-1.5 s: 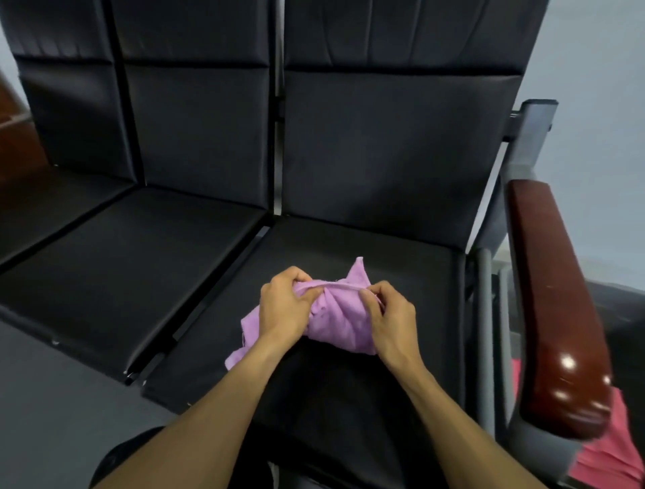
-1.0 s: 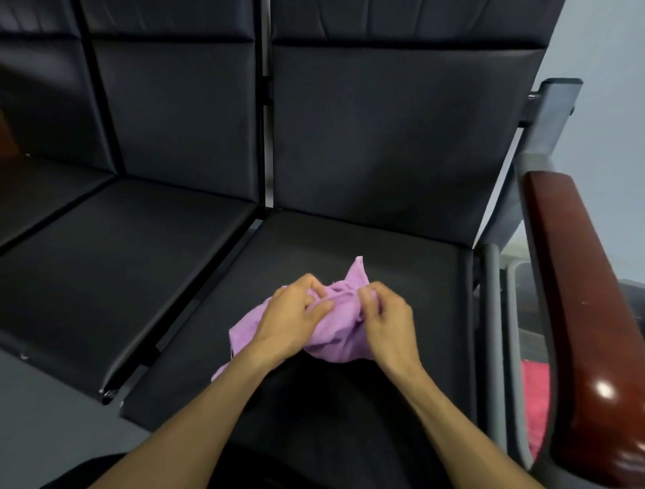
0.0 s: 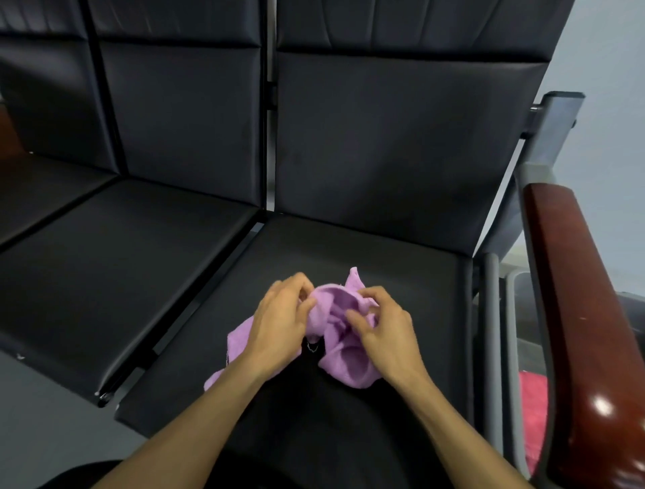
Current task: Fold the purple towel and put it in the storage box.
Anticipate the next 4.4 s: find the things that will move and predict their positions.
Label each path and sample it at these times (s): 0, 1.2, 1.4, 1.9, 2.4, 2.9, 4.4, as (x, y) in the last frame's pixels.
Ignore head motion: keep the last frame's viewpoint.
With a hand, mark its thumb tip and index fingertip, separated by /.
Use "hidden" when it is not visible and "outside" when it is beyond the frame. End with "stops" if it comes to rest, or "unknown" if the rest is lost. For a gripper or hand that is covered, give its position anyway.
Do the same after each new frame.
purple towel: (329, 328) (327, 338) (329, 340) (317, 337) (316, 332) (319, 337) (325, 341)
left hand: (309, 298)/(312, 305) (315, 307)/(316, 316) (325, 317)/(312, 328) (319, 290)/(324, 294) (270, 301)/(288, 290) (309, 294)/(310, 296) (328, 298)/(340, 298)
right hand: (349, 309)/(351, 302) (351, 307)/(351, 292) (359, 306)/(357, 316) (346, 316)/(326, 302) (366, 299)/(365, 305) (356, 308)/(351, 313) (340, 301)/(343, 310)

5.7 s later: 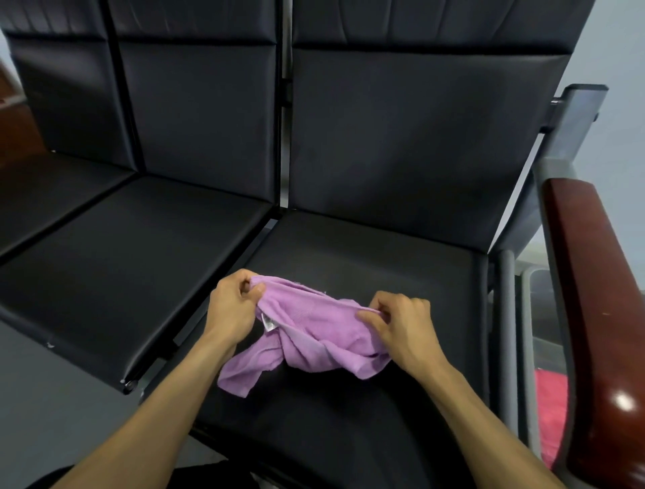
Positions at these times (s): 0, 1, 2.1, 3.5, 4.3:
purple towel: (307, 328) (307, 325) (300, 332) (290, 291) (281, 284)
left hand: (257, 286)/(265, 288) (225, 278)/(230, 277) (203, 280)/(205, 275) (88, 166)/(95, 168) (19, 170)/(37, 182)
right hand: (361, 310)/(375, 324) (438, 349)/(422, 339) (408, 332)/(411, 337) (517, 150)/(499, 160) (568, 149)/(546, 173)

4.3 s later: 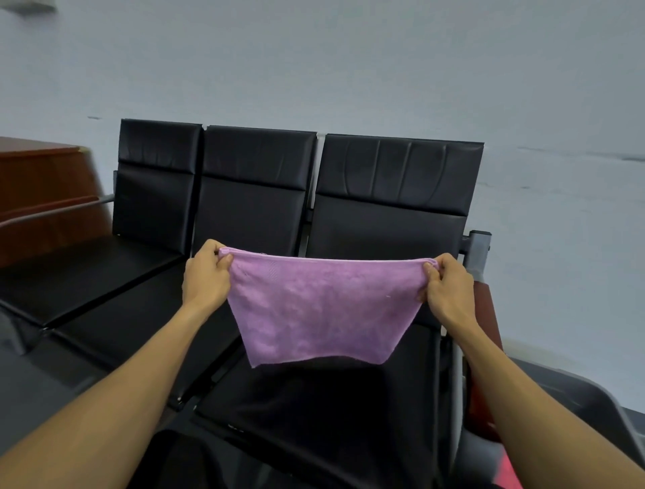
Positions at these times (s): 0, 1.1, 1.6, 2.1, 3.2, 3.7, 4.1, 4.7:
purple towel: (322, 308) (323, 413) (327, 424) (325, 427) (326, 428) (312, 422) (307, 415) (306, 407)
left hand: (223, 252)/(228, 257) (285, 335)/(285, 340) (318, 360)/(314, 363) (326, 367)/(321, 367) (326, 376)/(318, 373) (287, 361)/(284, 359) (271, 352)/(276, 349) (275, 334)/(278, 332)
right hand: (431, 261)/(427, 270) (366, 346)/(365, 357) (340, 363)/(339, 368) (330, 363)/(323, 373) (328, 375)/(326, 361) (341, 372)/(344, 375) (340, 361)/(341, 364) (344, 348)/(346, 349)

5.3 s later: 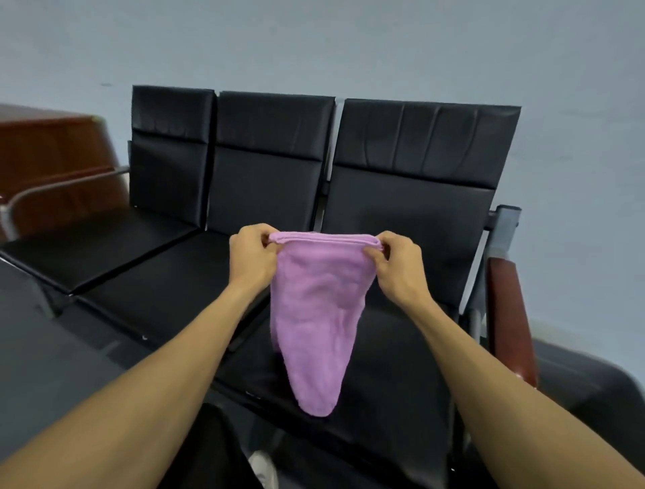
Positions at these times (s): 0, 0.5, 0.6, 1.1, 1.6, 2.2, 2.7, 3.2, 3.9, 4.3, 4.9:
purple towel: (319, 313) (330, 304) (337, 341) (331, 383) (334, 380) (337, 373) (339, 371) (336, 367) (337, 371) (340, 366) (345, 360)
left hand: (274, 242)/(284, 243) (277, 220)/(282, 225) (283, 225)/(287, 228) (311, 315)/(308, 322) (314, 322)/(310, 330) (305, 350)/(321, 335) (312, 357)/(320, 340) (333, 350)/(337, 353) (318, 337)/(310, 332) (322, 343)/(317, 317) (332, 345)/(337, 338)
right hand: (369, 246)/(367, 255) (384, 230)/(388, 242) (384, 236)/(387, 248) (376, 315)/(376, 331) (364, 347)/(370, 341) (371, 369)/(361, 344) (370, 374)/(364, 346) (347, 359)/(339, 348) (363, 350)/(367, 344) (365, 354)/(366, 347) (366, 360)/(357, 350)

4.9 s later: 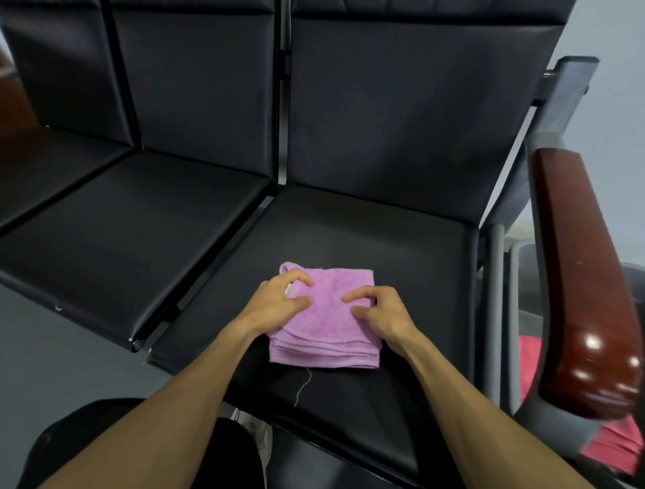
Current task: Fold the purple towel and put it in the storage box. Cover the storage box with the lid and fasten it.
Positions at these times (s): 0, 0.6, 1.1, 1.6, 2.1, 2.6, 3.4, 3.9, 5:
purple towel: (326, 317) (336, 303) (614, 207) outside (606, 394) (571, 395) (582, 404) stops
left hand: (308, 299)/(314, 289) (306, 281)/(324, 268) (528, 170)/(577, 157) outside (572, 383)/(567, 360) (557, 398)/(568, 374) outside outside outside
right hand: (356, 310)/(344, 299) (367, 292)/(357, 265) outside outside outside/(637, 400) (599, 427)/(614, 396) outside outside outside

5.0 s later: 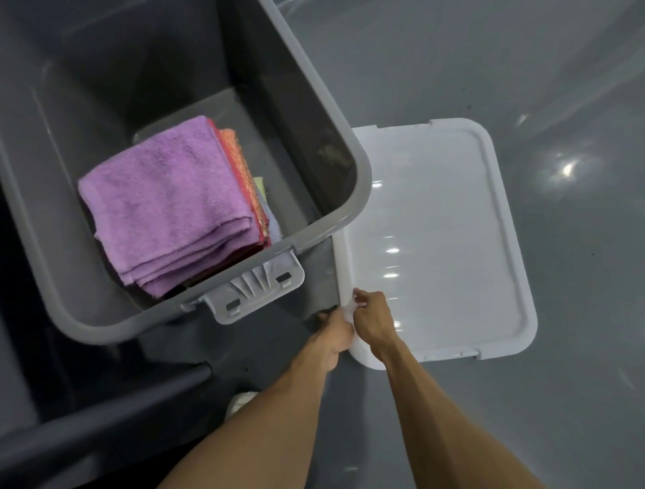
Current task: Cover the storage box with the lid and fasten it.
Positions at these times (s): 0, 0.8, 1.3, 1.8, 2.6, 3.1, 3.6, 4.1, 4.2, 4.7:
white plastic box lid: (431, 242) (432, 245) (426, 240) (425, 226) (423, 231) (462, 243) (555, 131) (200, 59) (153, 69) (113, 110)
left hand: (355, 309)/(361, 311) (371, 342)/(367, 306) (375, 352)/(363, 335) (370, 362)/(360, 323) (364, 334)/(352, 318) (400, 320)/(374, 294) (419, 284)/(386, 236) (124, 231)/(72, 204) (84, 246)/(49, 219) (54, 277)/(37, 270)
right hand: (362, 314)/(360, 297) (401, 336)/(401, 326) (414, 346)/(416, 356) (390, 327)/(395, 335) (413, 329)/(434, 356) (473, 334)/(457, 349) (552, 308)/(513, 322) (264, 208)/(286, 230) (219, 209)/(255, 234) (180, 237)/(214, 266)

